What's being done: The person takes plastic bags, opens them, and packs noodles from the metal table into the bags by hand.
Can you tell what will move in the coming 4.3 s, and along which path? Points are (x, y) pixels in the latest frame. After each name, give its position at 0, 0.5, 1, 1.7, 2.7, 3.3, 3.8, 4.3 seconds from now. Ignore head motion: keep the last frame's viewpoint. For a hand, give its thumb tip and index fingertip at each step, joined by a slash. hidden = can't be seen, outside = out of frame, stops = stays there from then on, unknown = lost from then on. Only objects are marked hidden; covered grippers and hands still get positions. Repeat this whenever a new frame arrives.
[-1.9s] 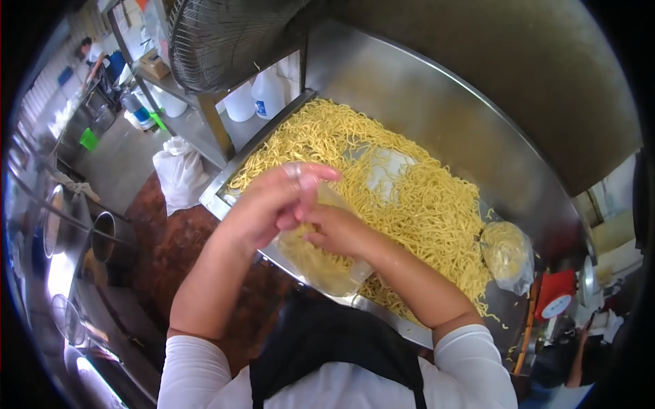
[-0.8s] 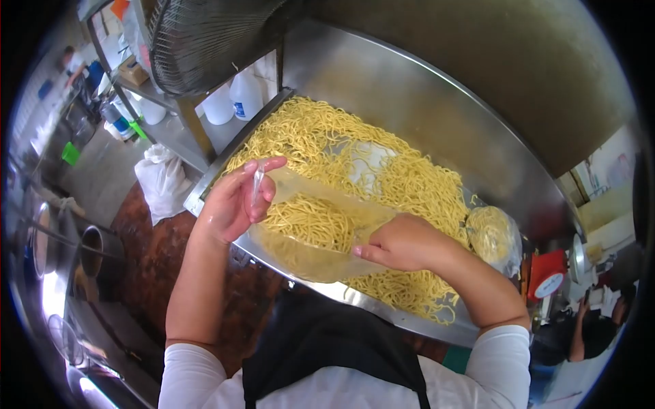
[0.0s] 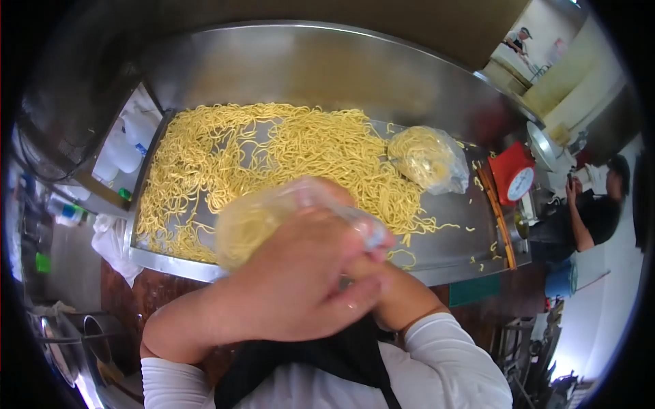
clear plastic bag of noodles: (261, 225) (461, 207) stops
clear plastic bag: hidden hidden hidden hidden outside outside outside (205, 395)
left hand: (377, 289)/(379, 243) (305, 299)/(299, 263) (288, 331)/(272, 306) outside outside outside outside (248, 405)/(257, 400)
right hand: (301, 209)/(299, 189) (488, 168)/(493, 160) (374, 110)/(377, 84) (205, 397)/(188, 391) outside outside outside (169, 374)/(177, 375)

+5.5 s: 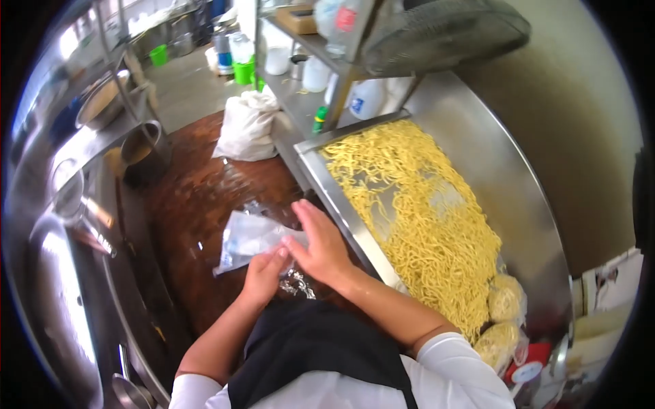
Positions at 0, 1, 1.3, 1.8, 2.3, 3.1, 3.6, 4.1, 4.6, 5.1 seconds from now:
clear plastic bag: (256, 241) (328, 261) (331, 276) (310, 272) (343, 248) (421, 191) (322, 192) (330, 191) (318, 198) (300, 196)
left hand: (282, 246)/(295, 243) (317, 239)/(318, 241) (283, 258)/(287, 248) (285, 238)/(282, 232) (334, 205)/(329, 220) (406, 140)/(413, 150) (302, 144)/(309, 156) (322, 150)/(327, 161) (307, 156)/(315, 168) (300, 164)/(308, 175)
right hand: (290, 236)/(299, 204) (345, 267)/(372, 239) (375, 281)/(377, 276) (427, 298)/(441, 273) (435, 202)/(441, 199) (454, 224)/(453, 217) (409, 219)/(411, 221) (413, 215)/(413, 217) (407, 227)/(411, 235) (396, 202)/(399, 208)

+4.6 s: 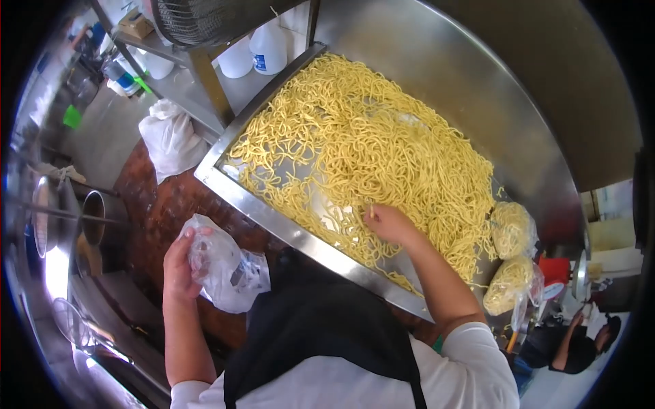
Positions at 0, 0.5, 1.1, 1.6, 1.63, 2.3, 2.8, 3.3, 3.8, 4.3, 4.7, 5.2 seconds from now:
clear plastic bag: (227, 268) (208, 276) (314, 213) (458, 258) (455, 260) (414, 285) (408, 290) (399, 271) (398, 255) (386, 254) (385, 260) (363, 246)
handful of yellow noodles: hidden hidden hidden hidden hidden hidden hidden (378, 149) (394, 244) (380, 241) (379, 258) (379, 216)
left hand: (187, 228)/(206, 230) (187, 240)/(205, 240) (275, 169)/(314, 166) (397, 241)/(398, 245) (396, 241)/(398, 246) (378, 253)/(386, 259) (379, 253)/(386, 257) (369, 231)/(380, 235) (355, 179)/(359, 181) (340, 182)/(344, 185) (375, 193)/(373, 198) (359, 178)/(349, 177)
right hand: (364, 216)/(373, 219) (335, 197)/(345, 196) (335, 252)/(339, 239) (497, 173)/(495, 156) (493, 172)/(490, 155) (361, 205)/(366, 202) (294, 198)/(291, 167) (375, 168)/(383, 144) (392, 240)/(378, 231) (372, 230)/(359, 215) (395, 217)/(390, 201) (359, 253)/(346, 236)

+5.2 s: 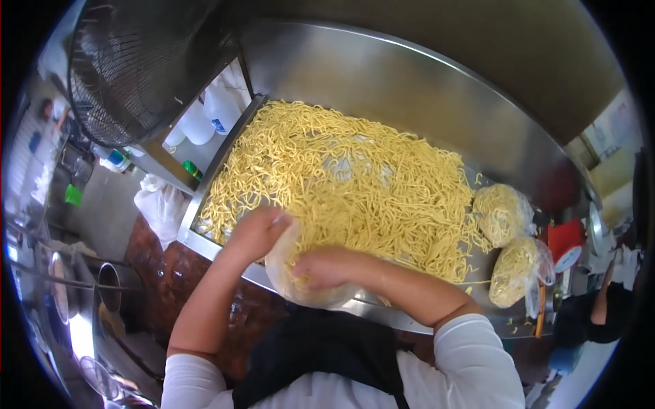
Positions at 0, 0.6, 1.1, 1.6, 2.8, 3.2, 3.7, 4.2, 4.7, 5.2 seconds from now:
clear plastic bag: (307, 276) (320, 268) (310, 259) (321, 269) (316, 272) (309, 250) (321, 262) (305, 256) (295, 262) (280, 259)
handful of yellow noodles: (319, 245) (319, 245) (306, 253) (317, 253) (313, 269) (306, 235) (325, 253) (304, 246) (298, 248) (273, 256)
left hand: (285, 216)/(282, 217) (277, 199)/(290, 190) (266, 207)/(272, 183) (307, 255)/(310, 222) (340, 208)/(327, 165) (347, 257)/(346, 237) (328, 249)/(335, 236) (277, 258)/(269, 248) (247, 200)/(272, 201) (183, 237)/(222, 229)
right hand: (310, 282)/(297, 269) (326, 237)/(322, 219) (312, 250)/(307, 238) (315, 242)/(304, 221) (312, 263)/(300, 252) (402, 222)/(396, 205) (427, 179)/(428, 175) (434, 197)/(429, 178) (325, 233)/(327, 218) (266, 237)/(261, 215)

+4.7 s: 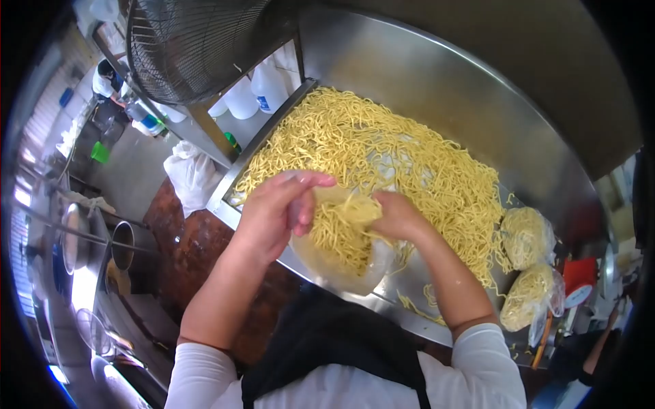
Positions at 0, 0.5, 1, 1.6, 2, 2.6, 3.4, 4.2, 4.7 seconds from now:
clear plastic bag: (343, 245) (323, 241) (344, 241) (338, 249) (327, 241) (317, 254) (329, 240) (394, 253) (505, 300)
handful of yellow noodles: (341, 233) (321, 236) (347, 234) (349, 225) (326, 236) (309, 247) (322, 239) (394, 248) (495, 302)
left hand: (305, 175)/(329, 181) (230, 202)/(272, 201) (328, 252)/(340, 199) (349, 219)/(344, 207) (277, 235)/(273, 226) (297, 206)/(312, 196) (287, 185)/(314, 174) (415, 301)/(432, 216) (518, 380)/(531, 342)
right hand: (366, 224)/(370, 209) (310, 218)/(306, 195) (380, 237)/(377, 226) (397, 222)/(397, 232) (432, 195)/(437, 205) (323, 241)/(322, 231) (338, 225)/(333, 213) (422, 250)/(417, 246) (555, 265)/(552, 264)

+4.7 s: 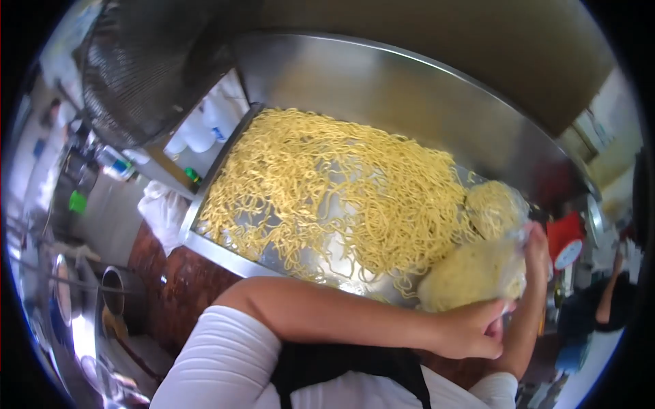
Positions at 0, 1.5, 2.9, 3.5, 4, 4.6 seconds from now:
right hand: (526, 230)/(522, 229) outside outside outside outside outside

